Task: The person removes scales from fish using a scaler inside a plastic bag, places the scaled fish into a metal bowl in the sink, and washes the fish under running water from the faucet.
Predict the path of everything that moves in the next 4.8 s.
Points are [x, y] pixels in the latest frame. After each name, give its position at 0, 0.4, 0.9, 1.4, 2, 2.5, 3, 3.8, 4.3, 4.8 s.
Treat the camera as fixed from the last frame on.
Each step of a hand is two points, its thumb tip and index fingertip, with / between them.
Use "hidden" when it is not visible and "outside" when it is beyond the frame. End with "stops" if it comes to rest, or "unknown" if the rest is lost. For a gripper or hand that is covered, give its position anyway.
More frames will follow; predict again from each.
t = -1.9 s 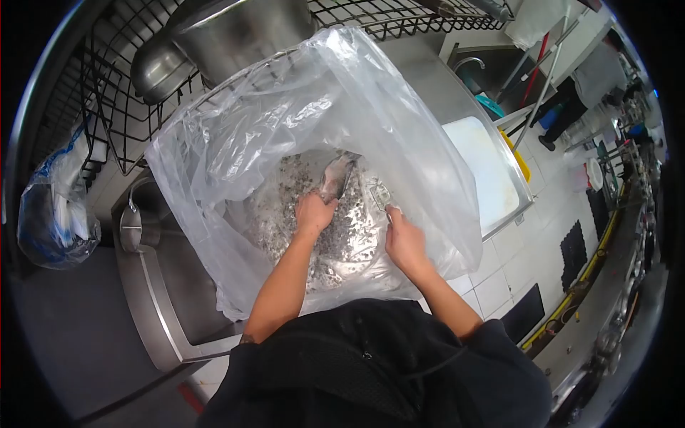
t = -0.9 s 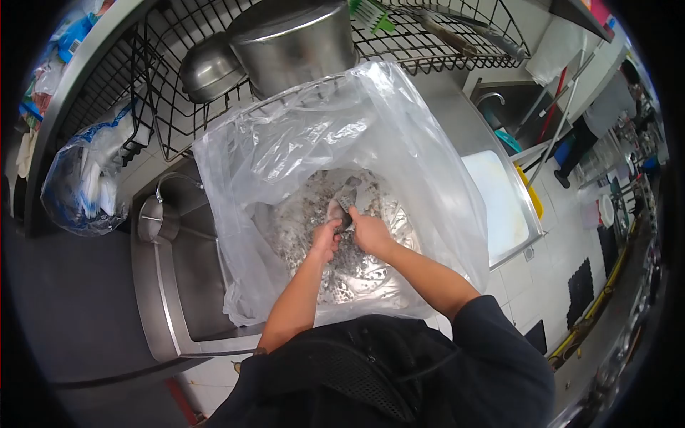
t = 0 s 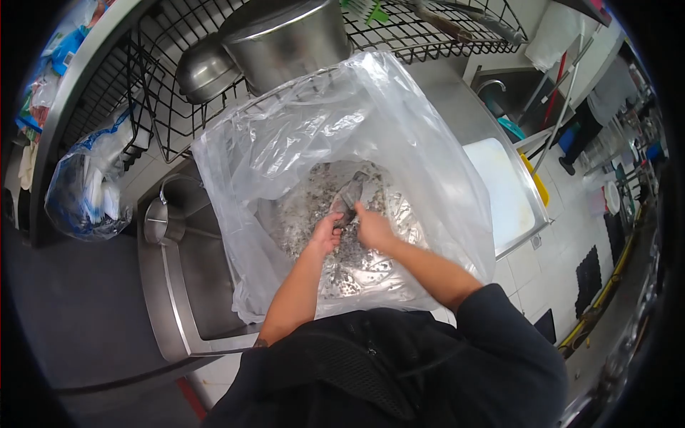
metal fish scaler: [351, 208] [349, 211] [355, 201] [357, 198] [363, 191] [354, 209] [359, 216] [359, 221] [366, 210] [365, 196]
right hand: [365, 223]/[361, 205] [363, 219]/[358, 204] [364, 215]/[360, 199] [364, 214]/[362, 198] [366, 209]/[364, 194] [364, 224]/[362, 207] [366, 225]/[365, 208] [367, 234]/[368, 216] [371, 224]/[371, 207] [370, 220]/[367, 203]

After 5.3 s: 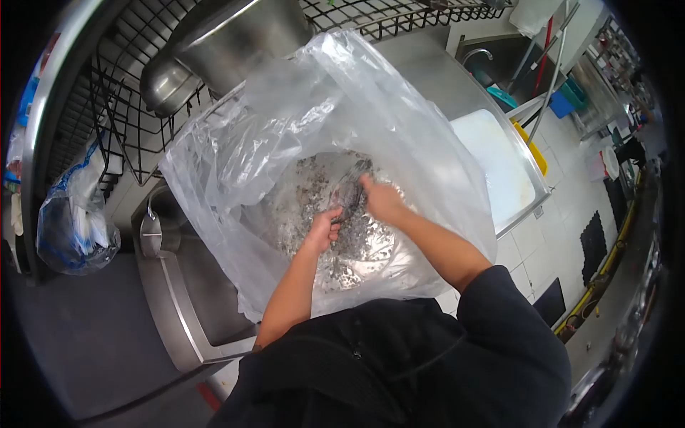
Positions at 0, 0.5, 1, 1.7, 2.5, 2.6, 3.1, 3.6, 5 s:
metal fish scaler: [362, 178] [357, 219] [365, 205] [359, 222] [353, 204] [349, 213] [361, 188] [352, 196] hidden
right hand: [369, 203]/[360, 186] [364, 234]/[362, 215] [366, 219]/[367, 201] [366, 230]/[365, 211] [359, 219]/[354, 201] [359, 220]/[353, 202] [370, 201]/[367, 182] [362, 212]/[357, 194] [361, 212]/[355, 195]

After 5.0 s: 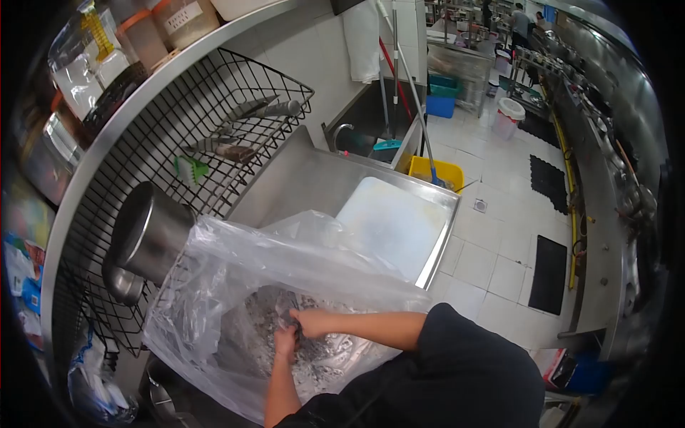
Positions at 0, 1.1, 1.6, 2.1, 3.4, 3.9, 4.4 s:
metal fish scaler: hidden [288, 305] [292, 313] [299, 327] [305, 317] [306, 324] hidden
left hand: [295, 322]/[295, 323] [295, 333]/[294, 338] [297, 334]/[296, 341] [297, 332]/[295, 339] [291, 321]/[297, 325] [289, 321]/[294, 324] [297, 320]/[291, 324]
right hand: [304, 323]/[294, 312] [303, 311]/[291, 304] [306, 320]/[292, 314] [312, 328]/[300, 319] [315, 322]/[307, 311] [318, 328]/[307, 318] [298, 302]/[284, 291]

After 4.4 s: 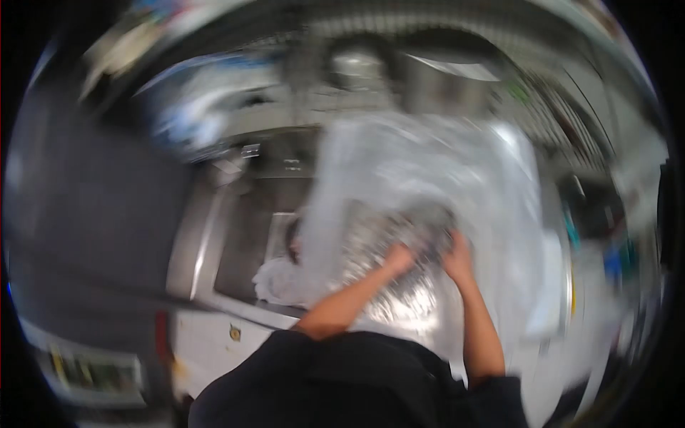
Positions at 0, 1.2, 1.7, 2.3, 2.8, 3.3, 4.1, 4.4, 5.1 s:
metal fish scaler: hidden hidden [427, 256] [442, 243] [428, 256] [420, 267] [437, 253] [428, 271] [429, 273]
left hand: [419, 254]/[408, 248] [411, 259]/[406, 257] [413, 258]/[411, 258] [409, 255]/[408, 256] [410, 255]/[406, 256] [411, 259]/[408, 254] [413, 255]/[409, 256] [409, 243]/[413, 255] [408, 236]/[413, 254]
right hand: [445, 249]/[447, 230] [426, 271]/[428, 250] [427, 266]/[426, 249] [434, 262]/[435, 244] [427, 265]/[428, 248] [422, 274]/[425, 257] [436, 265]/[435, 249] [421, 279]/[430, 266] [426, 288]/[430, 269]

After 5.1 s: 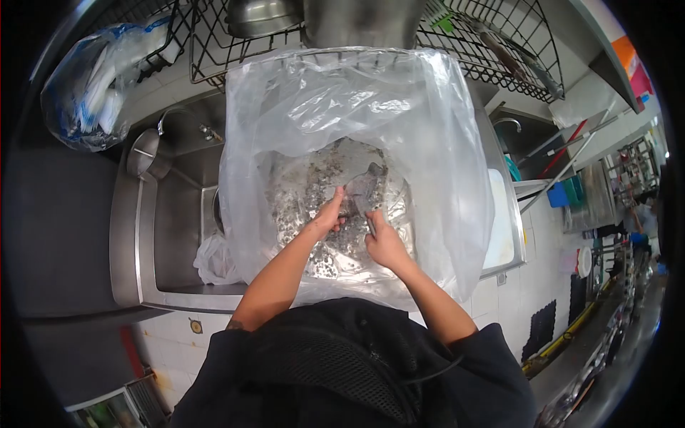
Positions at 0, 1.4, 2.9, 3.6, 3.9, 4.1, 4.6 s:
whole gray fish: [363, 187] [361, 187] [358, 180] [358, 182] [343, 186] [342, 177] [347, 173]
metal fish scaler: [368, 218] [374, 226] [371, 214] [382, 227] [387, 233] [391, 241] [394, 246]
left hand: [338, 183]/[348, 201] [344, 180]/[350, 203] [345, 170]/[349, 193] [355, 180]/[350, 196] [361, 184]/[353, 190] [361, 177]/[354, 181] [367, 178]/[362, 177]
right hand: [369, 234]/[368, 213] [377, 234]/[377, 216] [369, 224]/[373, 209] [382, 236]/[384, 217] [386, 244]/[392, 224] [390, 253]/[396, 234] [391, 257]/[398, 239]

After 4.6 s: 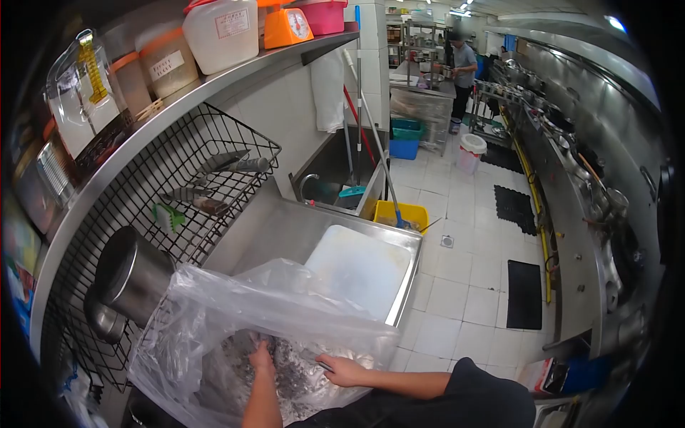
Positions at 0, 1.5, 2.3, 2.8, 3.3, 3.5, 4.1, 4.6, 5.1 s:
whole gray fish: [263, 343] [228, 414] outside outside outside outside outside hidden hidden
metal fish scaler: [319, 363] [309, 394] [294, 391] [270, 421] [170, 425] [152, 390] [193, 427] outside hidden
left hand: [266, 340]/[265, 342] outside outside outside outside outside outside [201, 424]/[206, 420] [200, 425]/[205, 425]
right hand: [325, 370]/[316, 357] [318, 408]/[311, 390] [310, 407]/[303, 384] outside/[280, 418] outside [165, 401]/[162, 396] outside/[197, 427] outside outside

